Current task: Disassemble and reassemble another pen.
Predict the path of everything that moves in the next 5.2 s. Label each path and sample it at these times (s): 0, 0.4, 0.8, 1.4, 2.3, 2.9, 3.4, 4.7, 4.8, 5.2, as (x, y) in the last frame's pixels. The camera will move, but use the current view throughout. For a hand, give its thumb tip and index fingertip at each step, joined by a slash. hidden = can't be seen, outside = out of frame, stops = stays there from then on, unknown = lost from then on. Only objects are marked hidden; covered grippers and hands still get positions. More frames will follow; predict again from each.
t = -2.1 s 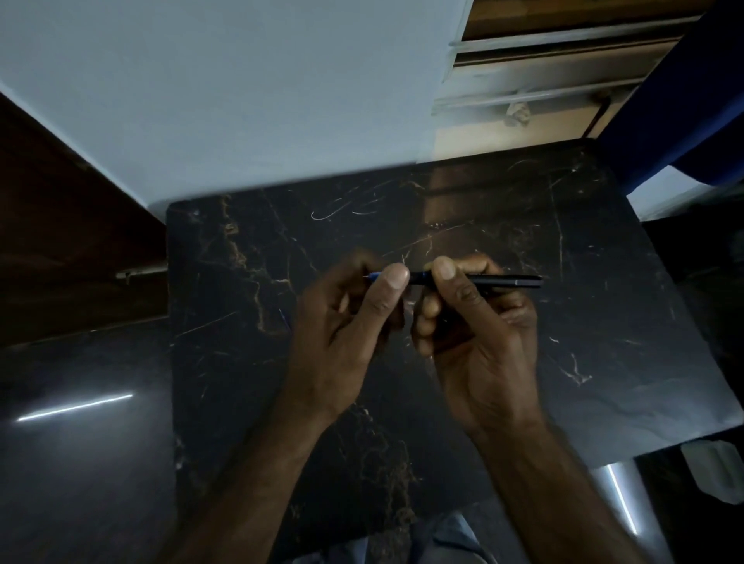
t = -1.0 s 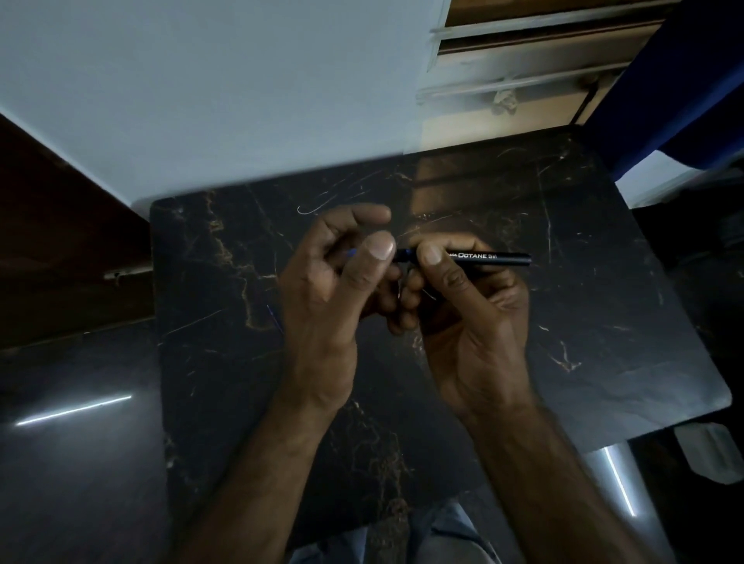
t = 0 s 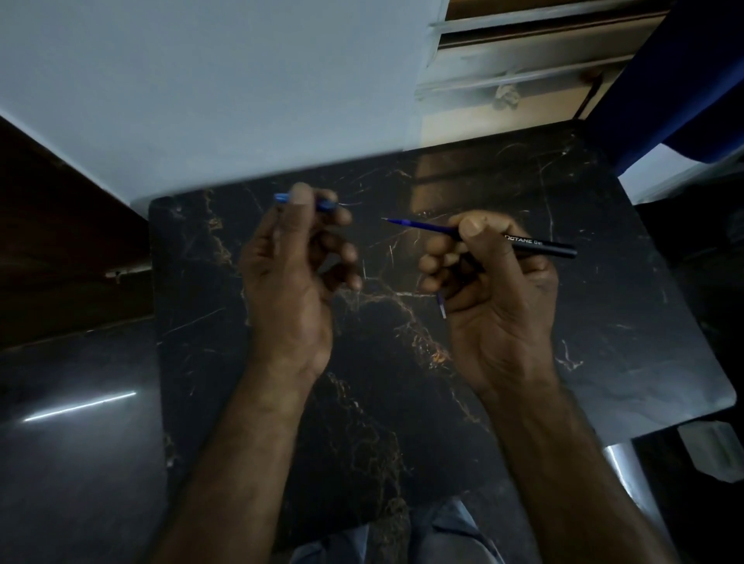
black pen barrel: (516, 243) (506, 253) (501, 259) (507, 257) (487, 265) (490, 276) (487, 286) (506, 277) (513, 263) (521, 244)
black pen grip with blue tip: (306, 202) (282, 312) (284, 287) (303, 291) (307, 295) stops
blue ink refill: (421, 226) (418, 242) (413, 253) (421, 254) (402, 262) (315, 343) (336, 334) (351, 333) stops
blue ink refill: (294, 340) (294, 340) (294, 340) (294, 340) (294, 340) (294, 340) hidden (285, 271) (342, 235) (444, 221)
left hand: (306, 200)/(337, 208) (293, 315)/(282, 317) (294, 289)/(280, 296) (305, 292)/(294, 292) (367, 290)/(368, 258) (315, 349)/(314, 339) (324, 341)/(322, 333) (282, 262)/(295, 278) (310, 227)/(320, 242) (387, 221)/(402, 225)
right hand: (462, 225)/(455, 228) (454, 241)/(449, 246) (449, 251)/(441, 256) (453, 251)/(449, 255) (435, 259)/(427, 263) (443, 270)/(434, 276) (440, 281)/(431, 288) (461, 275)/(452, 281) (464, 259)/(451, 265) (476, 243)/(452, 240)

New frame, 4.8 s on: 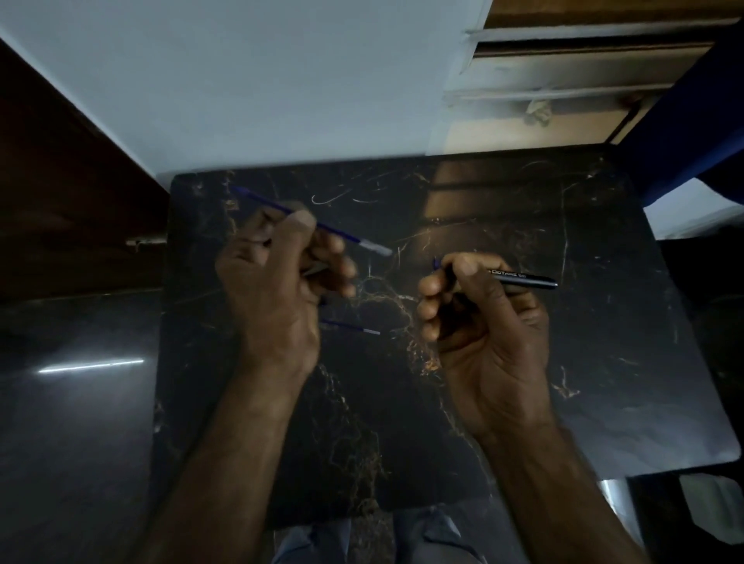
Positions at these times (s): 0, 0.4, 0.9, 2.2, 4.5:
black pen barrel: (503, 277) (513, 258) (499, 258) (458, 288) (526, 243)
black pen grip with blue tip: (309, 288) (309, 288) (309, 288) (309, 285) (418, 204)
blue ink refill: (309, 220) (391, 215) (434, 237) (395, 271) hidden
left hand: (309, 217)/(316, 232) (383, 219)/(394, 225) (403, 231)/(436, 230) (314, 283)/(301, 291) (426, 227)/(432, 211)
right hand: (456, 267)/(442, 271) (467, 251)/(446, 246) (465, 252)/(455, 253) (436, 278)/(434, 294) (466, 224)/(457, 233)

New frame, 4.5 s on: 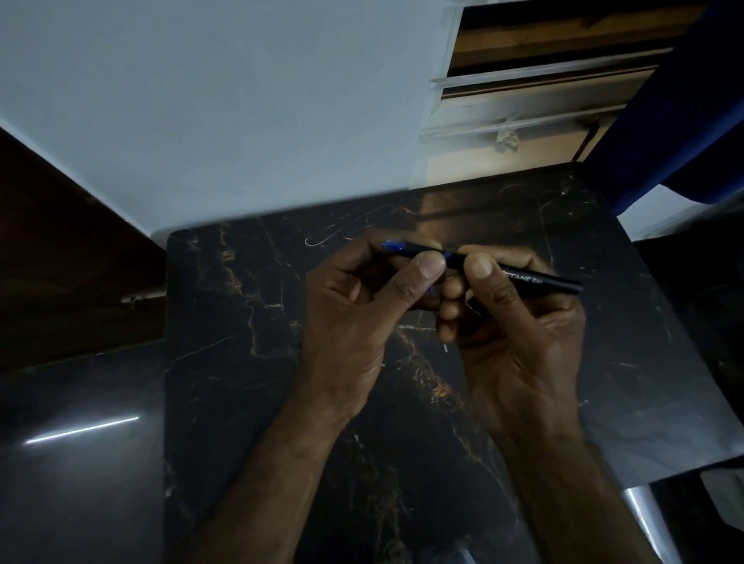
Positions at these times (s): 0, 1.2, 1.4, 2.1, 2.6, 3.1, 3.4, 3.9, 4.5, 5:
black pen barrel: (517, 276) (481, 284) (479, 284) (485, 283) (482, 282) (460, 267) (443, 260) (463, 292) (488, 260) (494, 266)
black pen grip with blue tip: (415, 250) (404, 274) (406, 279) (414, 277) (413, 272) (387, 262) (369, 256) (399, 288) (399, 245) (406, 248)
dark blue pen cap: hidden hidden hidden hidden hidden hidden hidden (316, 339) (340, 251) (341, 235)
left hand: (424, 269)/(428, 254) (407, 275)/(410, 261) (409, 278)/(409, 267) (417, 277)/(417, 266) (415, 274)/(416, 263) (394, 263)/(390, 244) (378, 256)/(373, 236) (325, 349)/(325, 334) (333, 253)/(318, 235) (323, 241)/(318, 228)
right hand: (460, 263)/(453, 271) (481, 264)/(448, 270) (472, 269)/(455, 286) (469, 274)/(454, 268) (468, 265)/(451, 260) (424, 254)/(429, 275) (409, 248)/(411, 269) (431, 281)/(430, 297) (450, 251)/(446, 255) (453, 253)/(450, 256)

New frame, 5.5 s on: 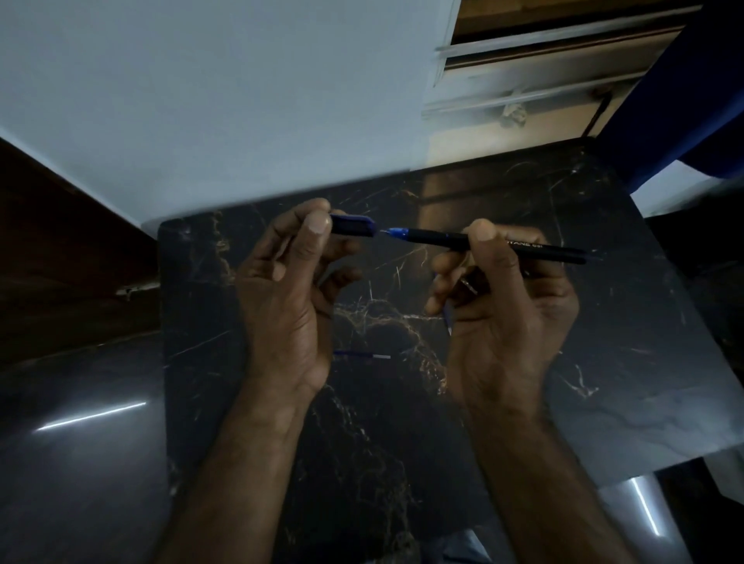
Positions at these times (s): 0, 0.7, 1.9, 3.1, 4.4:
black pen barrel: (525, 250) (507, 250) (405, 306) (353, 340) (353, 340)
black pen grip with blue tip: (421, 236) (427, 235) (360, 286) hidden hidden
blue ink refill: (351, 354) (351, 354) (351, 354) (351, 354) (349, 405)
dark blue pen cap: (345, 224) (373, 236) (343, 278) (330, 303) (329, 304)
left hand: (324, 219)/(322, 206) (366, 236)/(371, 233) (335, 283)/(331, 265) (323, 301)/(312, 296) (344, 391)/(344, 377)
right hand: (480, 231)/(476, 240) (471, 229)/(457, 246) (376, 290)/(369, 291) (410, 360)/(406, 353) (418, 388)/(419, 376)

